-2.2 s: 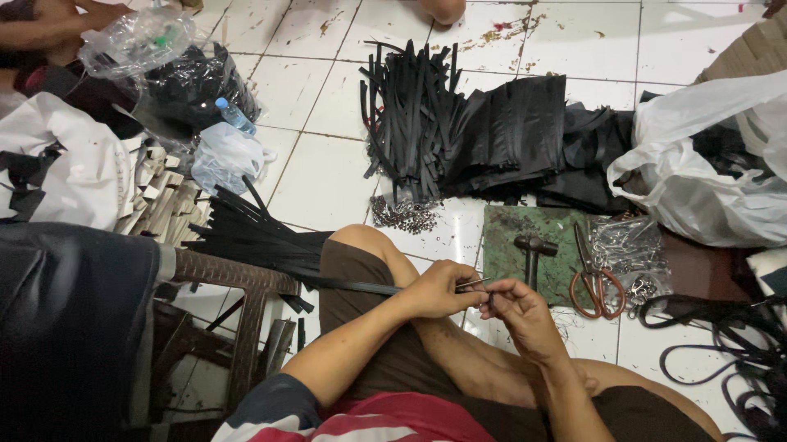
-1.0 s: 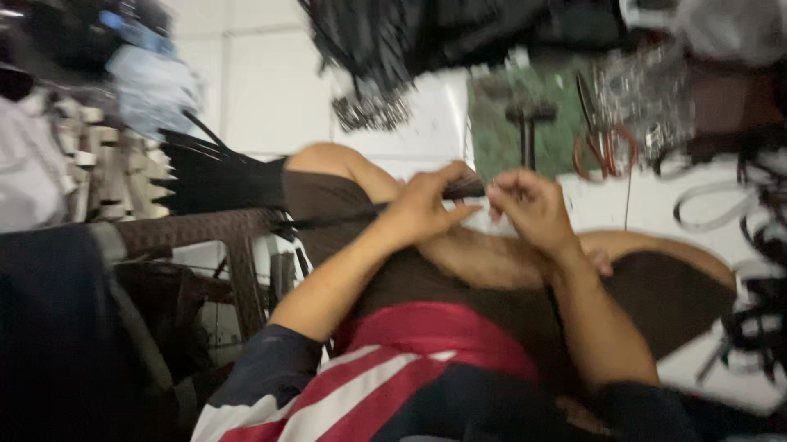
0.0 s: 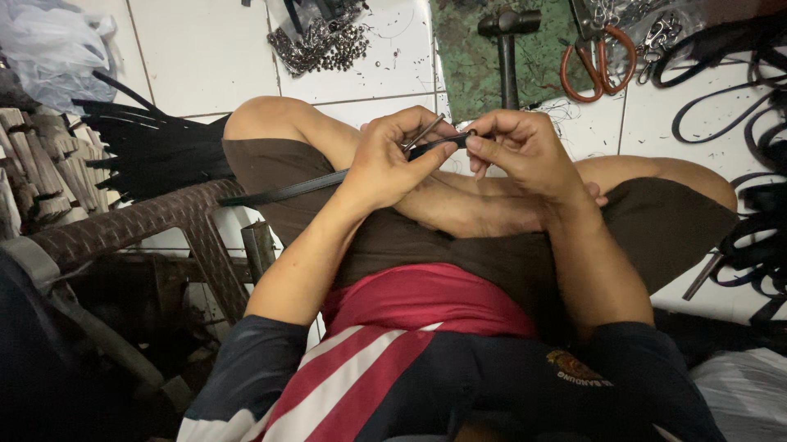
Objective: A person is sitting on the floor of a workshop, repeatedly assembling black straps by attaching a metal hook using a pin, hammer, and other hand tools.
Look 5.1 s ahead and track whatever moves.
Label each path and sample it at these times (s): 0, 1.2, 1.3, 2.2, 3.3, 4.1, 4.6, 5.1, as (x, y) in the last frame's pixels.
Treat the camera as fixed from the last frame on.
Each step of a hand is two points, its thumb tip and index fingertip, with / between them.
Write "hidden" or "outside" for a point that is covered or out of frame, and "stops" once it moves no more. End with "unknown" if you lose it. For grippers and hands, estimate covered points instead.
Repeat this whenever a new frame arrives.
black strap: (322, 182) (340, 69) (366, 73) (374, 92) (381, 85) (382, 96) stops
metal snap hook: (472, 134) hidden hidden (473, 78) (479, 79) stops
thin metal pin: (425, 130) (197, 22) (235, 29) (442, 67) (458, 86) (461, 90) stops
left hand: (452, 145)/(455, 128) (231, 28)/(217, 35) (307, 14)/outside (448, 80)/(446, 74) (442, 88)/(450, 81) (442, 89)/(445, 85) stops
right hand: (470, 142)/(466, 138) (460, 62)/(463, 70) (459, 67)/(463, 78) (465, 78)/(474, 85) (468, 79)/(479, 82) (477, 76)/(479, 75) (472, 77)/(479, 75) (469, 78)/(478, 75)

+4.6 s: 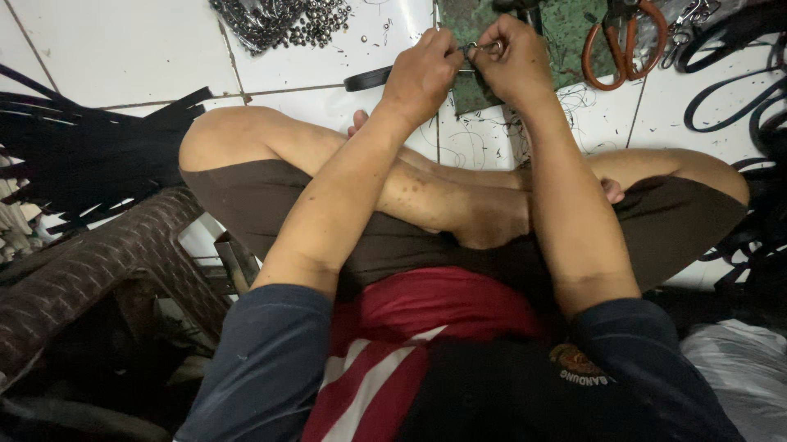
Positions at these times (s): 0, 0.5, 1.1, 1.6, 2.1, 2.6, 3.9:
black strap: (368, 80) (367, 81) (366, 79) (433, 58) (367, 81) stops
thin metal pin: (464, 70) (462, 71) (460, 68) (441, 22) (448, 28) (447, 31) (451, 40)
left hand: (447, 68)/(448, 68) (444, 67)/(446, 68) (441, 66)/(448, 63) (431, 38)/(447, 30) (453, 36)/(455, 34) (458, 39)/(455, 39) (459, 50)/(460, 53)

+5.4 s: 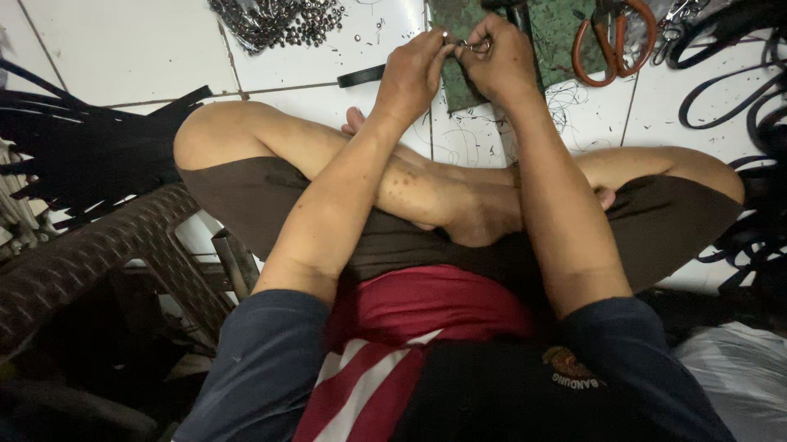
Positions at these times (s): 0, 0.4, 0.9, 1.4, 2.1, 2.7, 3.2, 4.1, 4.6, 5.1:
black strap: (362, 76) (362, 78) (364, 76) (367, 77) (368, 76) (369, 68) (404, 65) (411, 117) (464, 280) (451, 294)
metal snap hook: (475, 47) (473, 48) (474, 44) (474, 45) (476, 46) (459, 35) hidden hidden hidden hidden
thin metal pin: (444, 37) (447, 38) (451, 36) (453, 39) (455, 44) hidden hidden hidden (460, 315) (414, 332)
black hammer: (518, 12) (518, 12) (523, 13) (456, 39) outside (529, 22) stops
left hand: (446, 48)/(449, 47) (449, 50)/(449, 47) (450, 48)/(445, 55) (455, 50)/(458, 50) (450, 51)/(447, 59) (444, 48)/(452, 45) (350, 91)/(359, 80) (410, 193)/(398, 180) (484, 326)/(495, 313) (455, 339)/(460, 324)
right hand: (455, 50)/(473, 46) (477, 50)/(485, 42) (523, 34)/(532, 23) (473, 66)/(463, 33) (523, 20)/outside (462, 39)/(460, 39) (451, 31)/(450, 26) (445, 98)/(438, 83) (520, 261)/(517, 237) (510, 272)/(497, 251)

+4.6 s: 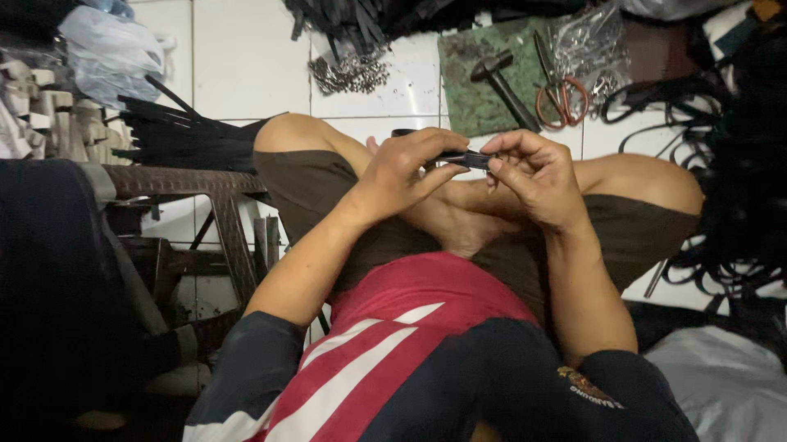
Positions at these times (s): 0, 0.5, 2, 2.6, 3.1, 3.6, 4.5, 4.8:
black strap: hidden hidden hidden hidden hidden hidden (269, 136) (231, 85)
thin metal pin: (448, 156) (419, 161) hidden hidden (333, 25) (300, 70) (245, 147) (229, 111)
left hand: (463, 168)/(469, 149) (444, 167)/(447, 152) unknown
right hand: (490, 163)/(487, 146) (482, 159)/(474, 148) (506, 136)/(502, 132) (575, 121)/(574, 116) (596, 139)/(596, 135) stops

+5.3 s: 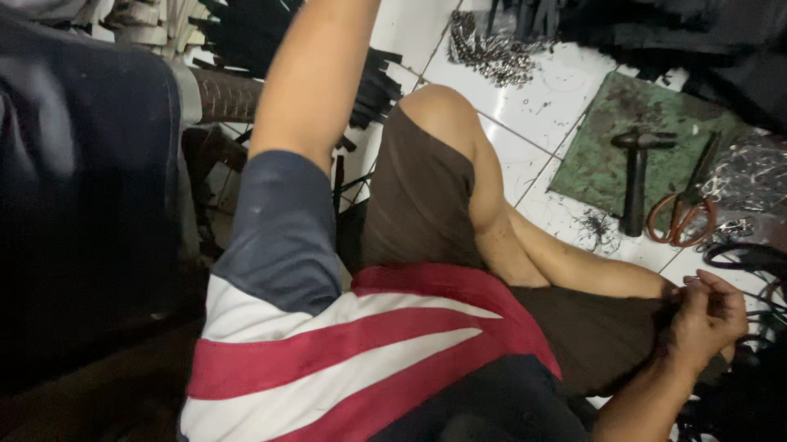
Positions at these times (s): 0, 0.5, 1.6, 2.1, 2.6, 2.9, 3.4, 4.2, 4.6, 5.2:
black strap: hidden hidden (341, 50) (575, 241) (606, 284) (608, 253) (465, 151) (575, 222) (599, 222) (602, 209)
metal snap hook: (692, 280) (681, 278) hidden hidden hidden hidden hidden hidden (635, 299) (559, 373)
thin metal pin: hidden hidden hidden (530, 234) (662, 257) hidden hidden (584, 218) (583, 201) (581, 190)
right hand: (698, 283)/(703, 275) (685, 281)/(691, 274) (688, 283)/(693, 273) (620, 201)/(599, 200) (571, 248)/(567, 240) (549, 266)/(539, 276) (571, 265)/(562, 261) (574, 261)/(581, 243) (605, 272)/(603, 278) (545, 376)/(549, 360)

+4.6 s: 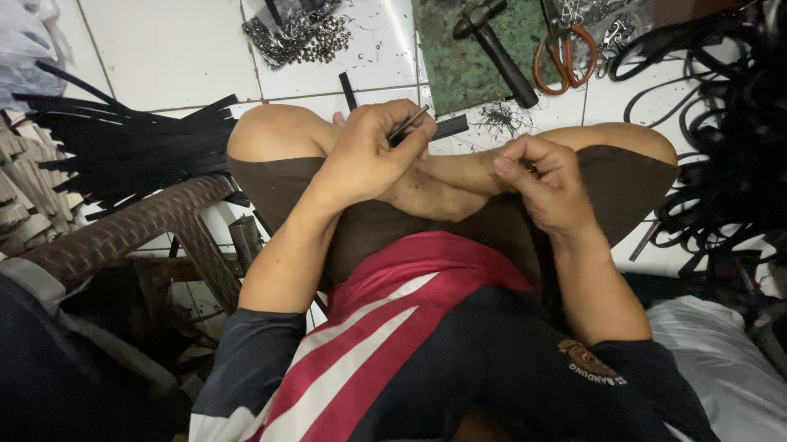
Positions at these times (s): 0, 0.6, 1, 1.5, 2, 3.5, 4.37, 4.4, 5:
black strap: (437, 129) (438, 114) (439, 104) (426, 100) (443, 91) (452, 103) (459, 104) (460, 104) (443, 128)
metal snap hook: (530, 168) (541, 265) (527, 266) stops
thin metal pin: (409, 122) (408, 111) (400, 113) (388, 102) (402, 98) (420, 109) (428, 108) (428, 108) (409, 127)
orange-handled scissors: (558, 39) (558, 39) (558, 39) (553, 29) (553, 162) (553, 166) (541, 169) (542, 169) (551, 198)
left hand: (425, 128)/(432, 134) (429, 119)/(436, 113) (429, 112)/(425, 117) (419, 111)/(419, 106) (434, 103)/(431, 103) (444, 112)/(439, 112) (448, 116)/(459, 113) (449, 116)/(458, 114) (447, 133)/(440, 121)
right hand: (495, 161)/(499, 167) (534, 275)/(530, 258) (574, 91)/(578, 88) (564, 66)/(572, 16) (535, 181)/(558, 136) (541, 186)/(565, 144) (536, 185)/(542, 151) (535, 184)/(540, 150) (545, 232)/(549, 190)

